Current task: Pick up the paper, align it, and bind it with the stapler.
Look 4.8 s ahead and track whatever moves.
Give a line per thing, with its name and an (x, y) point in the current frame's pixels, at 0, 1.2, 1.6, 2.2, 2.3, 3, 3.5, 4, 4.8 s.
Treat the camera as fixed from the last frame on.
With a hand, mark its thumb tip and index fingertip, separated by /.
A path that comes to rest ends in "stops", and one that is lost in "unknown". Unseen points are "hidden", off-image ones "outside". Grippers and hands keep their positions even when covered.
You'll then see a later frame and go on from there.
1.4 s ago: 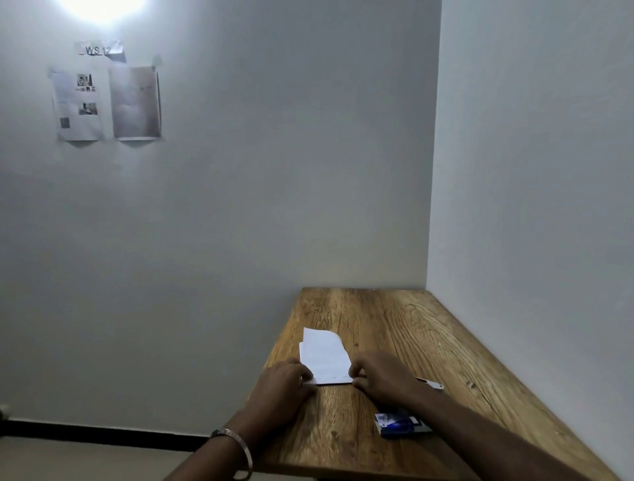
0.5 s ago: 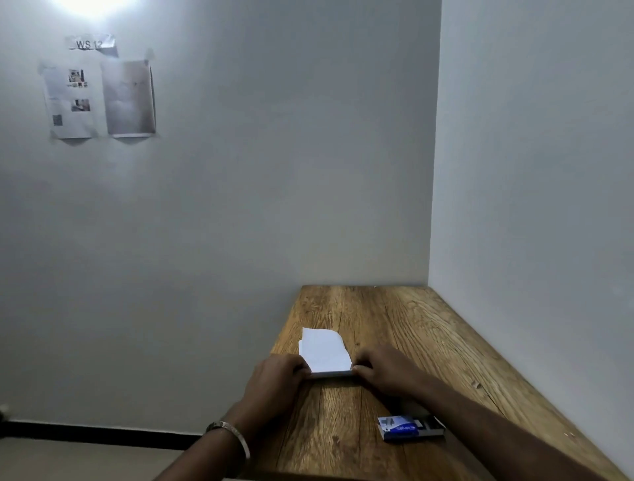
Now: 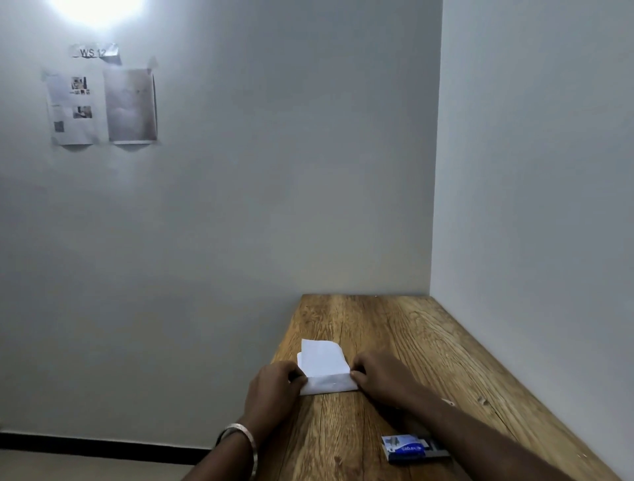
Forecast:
folded white paper sheets: (325, 367) (326, 366) (325, 364) (323, 354) (323, 352) (325, 355) (318, 351) (320, 353) (322, 354)
yellow and silver stapler: (428, 403) (428, 403) (428, 403) (428, 403) (428, 403) (411, 395) (380, 378) (362, 379) (363, 383)
left hand: (303, 376)/(304, 380) (310, 382)/(302, 387) (318, 373)/(301, 375) (313, 384)/(308, 383) (315, 384)/(309, 384) stops
right hand: (350, 369)/(352, 374) (349, 376)/(354, 374) (349, 377)/(355, 376) (352, 371)/(351, 365) (351, 366)/(351, 364) (399, 410)/(396, 385) (365, 356)/(371, 380) (342, 355)/(342, 377) (340, 369)/(345, 380)

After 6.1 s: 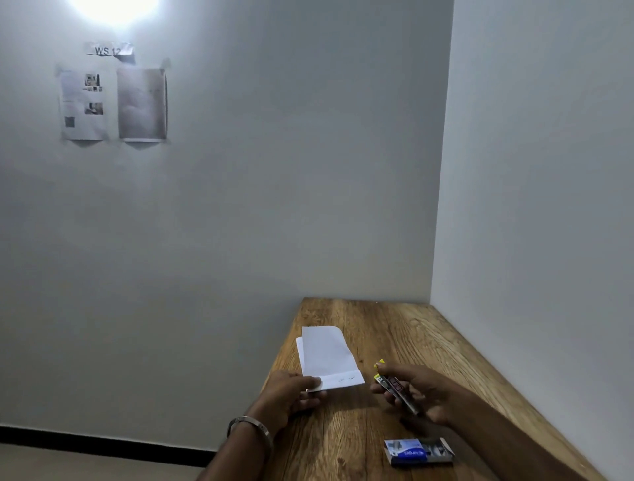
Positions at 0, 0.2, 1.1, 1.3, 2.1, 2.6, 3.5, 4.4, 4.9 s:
folded white paper sheets: (328, 358) (329, 358) (332, 361) (333, 361) (322, 353) (318, 364) (320, 325) (320, 301) (321, 304)
yellow and silver stapler: (396, 389) (415, 399) (436, 406) (435, 406) (441, 412) stops
left hand: (320, 386)/(317, 386) (320, 385)/(317, 387) (321, 388)/(318, 389) (320, 389)/(318, 389) (310, 381)/(297, 372) (309, 377)/(306, 377) (314, 345)/(309, 354) (316, 316)/(312, 315) (317, 324)/(311, 328)
right hand: (375, 373)/(376, 388) (396, 393)/(396, 395) (417, 417)/(418, 395) (414, 410)/(415, 379) (349, 380)/(349, 370) (329, 384)/(331, 384) (332, 349)/(337, 353) (327, 317)/(332, 309) (330, 326)/(336, 316)

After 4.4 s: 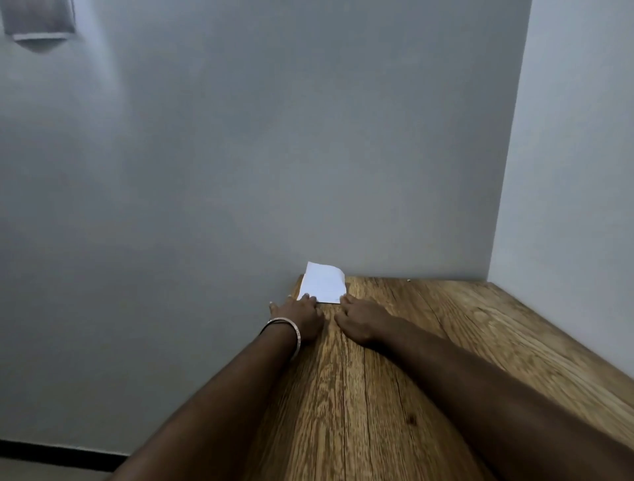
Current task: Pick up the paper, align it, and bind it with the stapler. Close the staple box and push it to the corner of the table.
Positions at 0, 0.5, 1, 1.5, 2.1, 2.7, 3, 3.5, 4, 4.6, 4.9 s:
left hand: (317, 307)/(312, 303) (319, 323)/(310, 327) (330, 416)/(302, 420) outside outside outside unknown
right hand: (336, 309)/(343, 294) (341, 326)/(351, 307) (373, 418)/(377, 397) outside outside outside outside outside outside unknown

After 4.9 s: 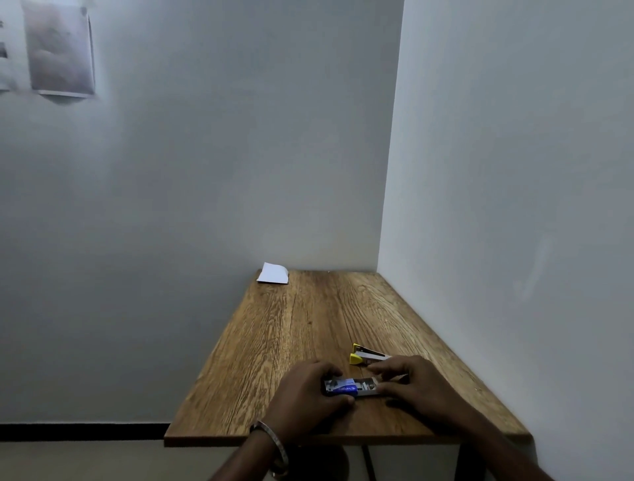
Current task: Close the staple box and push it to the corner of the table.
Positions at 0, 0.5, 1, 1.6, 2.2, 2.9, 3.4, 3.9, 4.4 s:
yellow and silver stapler: (372, 356) (372, 356) (372, 356) (376, 357) (353, 352) (353, 350) (361, 352) (357, 347) (355, 316)
blue staple box: (349, 387) (349, 389) (343, 388) (341, 390) (340, 391) (344, 372) (354, 347) (353, 341) (352, 312)
left hand: (352, 395)/(346, 367) (333, 393)/(337, 382) (334, 392)/(338, 380) (334, 392)/(335, 373) (340, 397)/(334, 364) (339, 375)/(341, 358) (350, 343)/(350, 336) (341, 339)/(347, 330) (344, 309)/(346, 303)
right hand: (375, 388)/(367, 370) (369, 389)/(364, 380) (353, 393)/(352, 383) (373, 360)/(374, 347) (350, 353)/(346, 339) (356, 373)/(347, 361) (362, 350)/(358, 345) (364, 345)/(360, 337) (361, 315)/(357, 310)

